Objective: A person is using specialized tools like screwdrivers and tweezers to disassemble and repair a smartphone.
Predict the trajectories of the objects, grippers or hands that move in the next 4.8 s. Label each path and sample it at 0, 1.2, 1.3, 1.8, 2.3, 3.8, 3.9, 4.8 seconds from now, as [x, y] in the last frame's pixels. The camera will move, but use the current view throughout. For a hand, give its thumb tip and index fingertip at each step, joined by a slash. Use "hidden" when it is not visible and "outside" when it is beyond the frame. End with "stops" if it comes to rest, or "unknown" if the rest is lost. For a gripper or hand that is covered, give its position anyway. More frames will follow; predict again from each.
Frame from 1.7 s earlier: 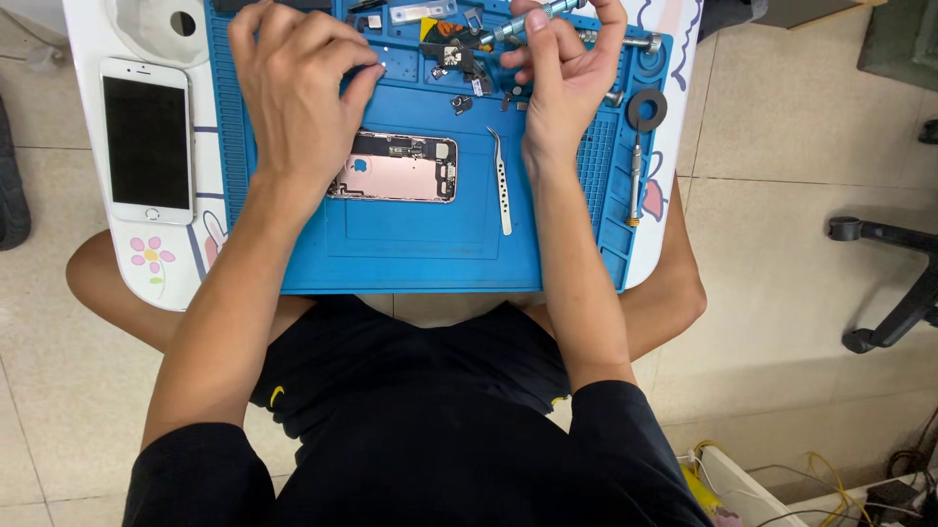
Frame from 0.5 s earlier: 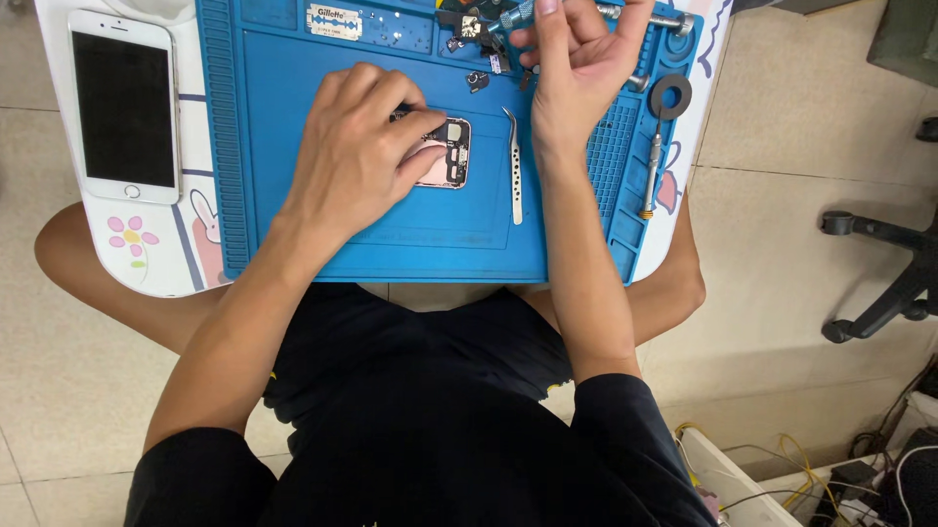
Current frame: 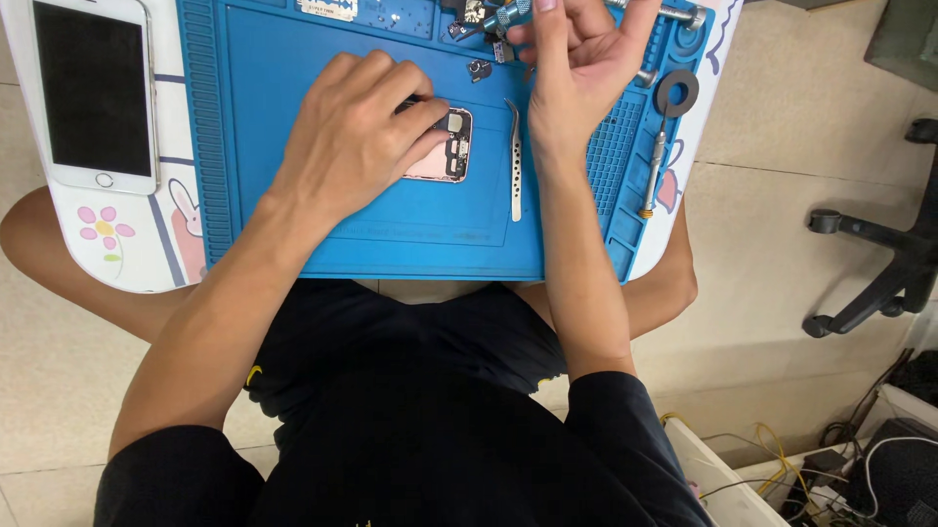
pink open phone housing: [419, 146] [418, 142] [418, 141] [419, 155] [447, 193] stops
blue precision screwdriver: [525, 10] [561, 145] [561, 144] [515, 167] stops
curved silver tweezers: [516, 162] [516, 162] [516, 162] [522, 160] [544, 181] [457, 175] [461, 173] [449, 199]
small silver and black speaker module: [454, 123] hidden hidden [434, 118] [439, 138] stops
left hand: [447, 129]/[435, 109] [447, 118]/[457, 123] [447, 117]/[457, 122] [427, 130]/[404, 93] [446, 156]/[422, 91] [427, 247]/[445, 100] [426, 247]/[443, 98] [424, 247]/[439, 96]
right hand: [548, 5]/outside [553, 134]/[567, 102] [555, 136]/[567, 112] [528, 167]/[530, 165] [516, 210]/[545, 166] [449, 187]/[455, 181] [455, 186]/[459, 181] [448, 179]/[439, 160]

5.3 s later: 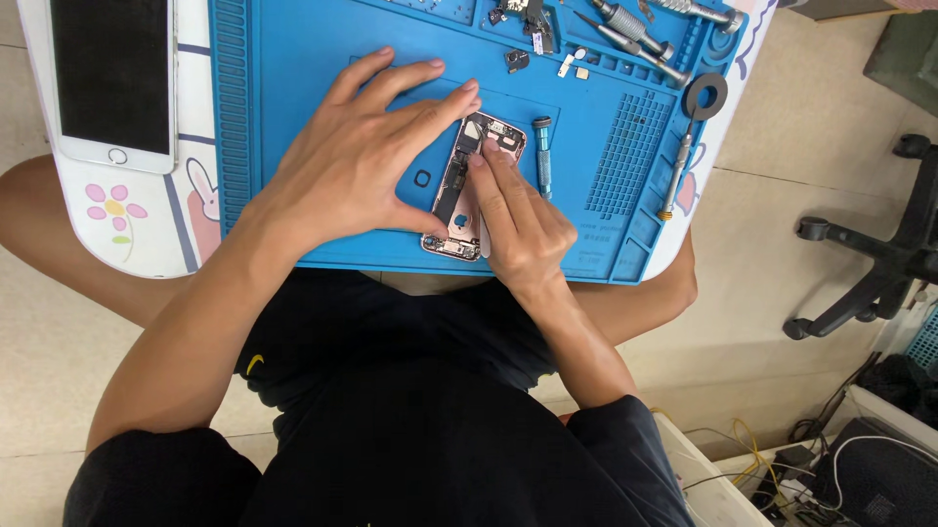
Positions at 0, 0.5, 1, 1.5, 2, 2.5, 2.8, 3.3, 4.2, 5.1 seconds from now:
right hand: [487, 180]/[477, 157] [481, 172]/[477, 154] [481, 169]/[488, 159] [478, 168]/[484, 161] [483, 174]/[476, 160] [481, 174]/[469, 161] [482, 179]/[474, 163] [479, 171]/[480, 163] [468, 204]/[463, 191] [462, 208]/[464, 186]

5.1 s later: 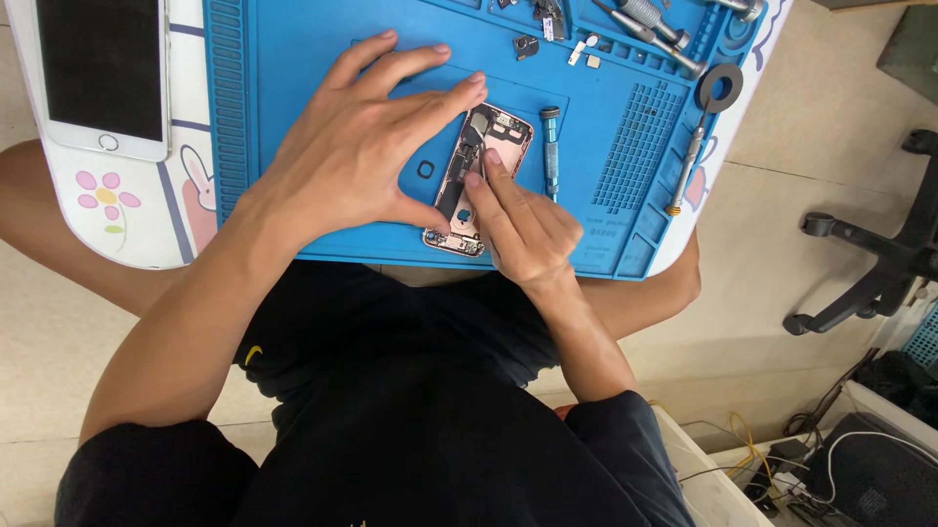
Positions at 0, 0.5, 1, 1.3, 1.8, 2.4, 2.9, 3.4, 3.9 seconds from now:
pink open phone housing: [476, 180] [478, 183] [478, 185] [475, 179] [470, 183] [468, 181] [474, 179] [490, 179] [483, 160]
curved silver tweezers: [485, 190] [488, 204] [619, 157] [613, 127] outside outside [700, 152] [659, 179] [655, 176]
small silver and black speaker module: [478, 124] [477, 143] [556, 111] [541, 79] outside outside outside stops
left hand: [451, 232]/[481, 83] [452, 235]/[481, 79] [453, 201]/[486, 97] [451, 185]/[479, 111] [450, 176]/[473, 128] [447, 176]/[471, 124] [448, 174]/[477, 123] [451, 191]/[439, 173] [480, 239]/[450, 184]
right hand: [469, 201]/[471, 178] [472, 183]/[479, 197] [615, 154]/[617, 129] [608, 122]/[607, 95] outside outside [715, 146]/[672, 130] [687, 162]/[625, 175] [684, 154]/[634, 169]

